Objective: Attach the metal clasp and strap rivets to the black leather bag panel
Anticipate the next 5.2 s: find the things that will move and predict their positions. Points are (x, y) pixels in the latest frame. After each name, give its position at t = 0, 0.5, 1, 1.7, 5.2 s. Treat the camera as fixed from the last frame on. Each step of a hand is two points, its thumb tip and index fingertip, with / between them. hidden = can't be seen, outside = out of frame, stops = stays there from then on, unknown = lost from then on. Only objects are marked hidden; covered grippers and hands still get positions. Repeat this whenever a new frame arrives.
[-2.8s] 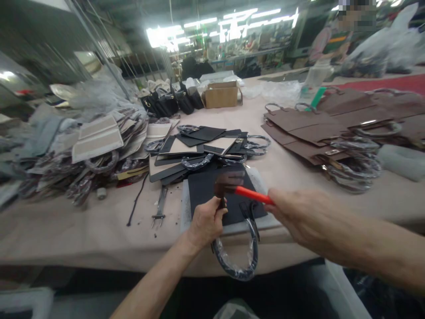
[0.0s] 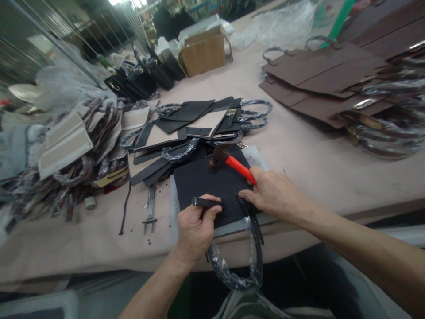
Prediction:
red-handled claw hammer: (244, 172) (244, 172) (244, 173) (244, 172) (288, 172)
right hand: (241, 192)/(251, 183) (241, 191)/(251, 183) (241, 191)/(251, 183) (241, 190)/(251, 182) (237, 209)/(229, 193)

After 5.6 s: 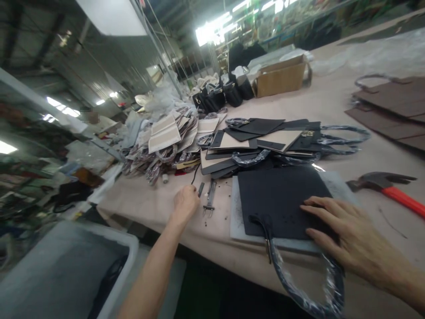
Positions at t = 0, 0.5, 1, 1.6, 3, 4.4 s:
red-handled claw hammer: (406, 200) (406, 200) (406, 200) (406, 200) outside hidden
small slim metal hole punch: hidden hidden (224, 191) (290, 206) (292, 210) hidden
left hand: (197, 192)/(197, 192) (210, 190)/(210, 189) (226, 190)/(219, 188) (287, 204)/(283, 206) (291, 213)/(293, 217) unknown
right hand: (311, 225)/(301, 209) (311, 225)/(302, 209) (310, 230)/(302, 212) (310, 230)/(302, 212) (423, 211)/outside unknown

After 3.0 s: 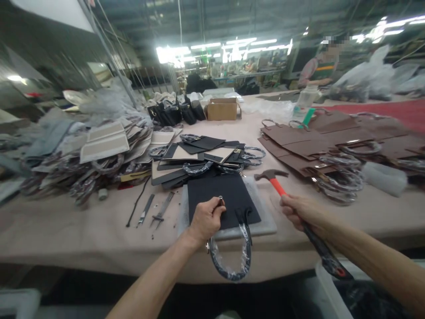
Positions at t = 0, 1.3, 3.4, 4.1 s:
red-handled claw hammer: (296, 213) hidden (293, 203) (293, 203)
small slim metal hole punch: (221, 202) hidden (128, 209) (128, 209)

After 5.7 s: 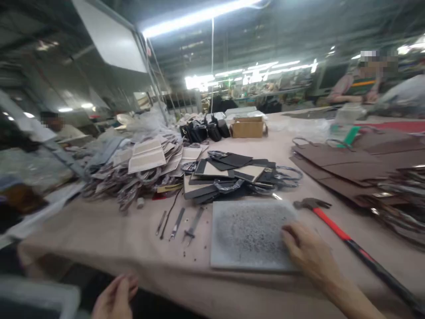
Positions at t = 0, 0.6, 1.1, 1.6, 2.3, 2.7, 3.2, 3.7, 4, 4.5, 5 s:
black bag panel with metal clasp: (230, 160) (240, 160) (243, 159) (267, 204) (272, 263) (271, 268) (271, 271) (271, 264) stops
left hand: (166, 227)/(173, 227) (240, 166)/(232, 161) (239, 163)/(234, 164) (231, 219)/(241, 217) (234, 304)/(250, 297) (249, 318)/(246, 297) (236, 230)/(235, 221) (223, 224)/(229, 221) (205, 220)/(207, 217) (171, 224)/(171, 225) (178, 222)/(174, 226)
right hand: (288, 232)/(285, 234) (282, 230)/(281, 234) (283, 232)/(282, 234) (305, 224)/(302, 222) (278, 235)/(275, 229) (267, 229)/(260, 218) (269, 230)/(260, 221) (270, 226)/(261, 220) (268, 228)/(261, 220) (265, 228)/(261, 220) (265, 227)/(260, 219)

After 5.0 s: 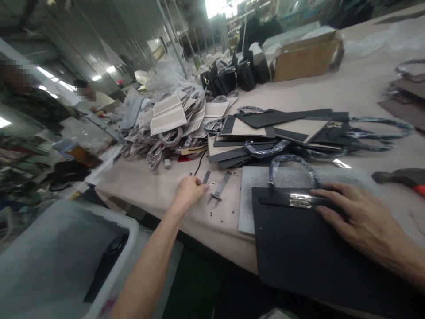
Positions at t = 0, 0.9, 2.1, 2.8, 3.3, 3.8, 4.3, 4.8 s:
flat dark steel chisel punch: (205, 180) (221, 176) (217, 184) stops
two-pronged metal punch tool: (220, 188) (220, 188) (231, 184) (249, 180) (251, 180) (248, 186) (256, 187) (259, 189)
left hand: (205, 186)/(200, 188) (227, 177)/(219, 171) (240, 187)/(236, 186) (258, 185)/(257, 183) (263, 190)/(260, 185) (260, 194)/(261, 191) (265, 195)/(267, 194) (266, 197)/(269, 196)

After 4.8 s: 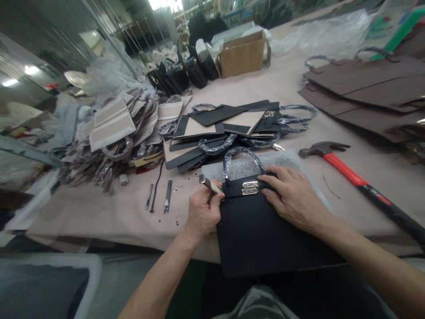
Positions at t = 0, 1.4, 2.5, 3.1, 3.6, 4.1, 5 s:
two-pronged metal punch tool: (212, 186) (209, 187) (213, 185) (213, 185) (211, 183) (209, 178) (211, 183)
right hand: (265, 187)/(258, 178) (265, 186)/(258, 177) (265, 186)/(259, 177) (265, 186)/(259, 178) (265, 186)/(259, 178) (241, 209)/(230, 211) (237, 212)/(222, 207)

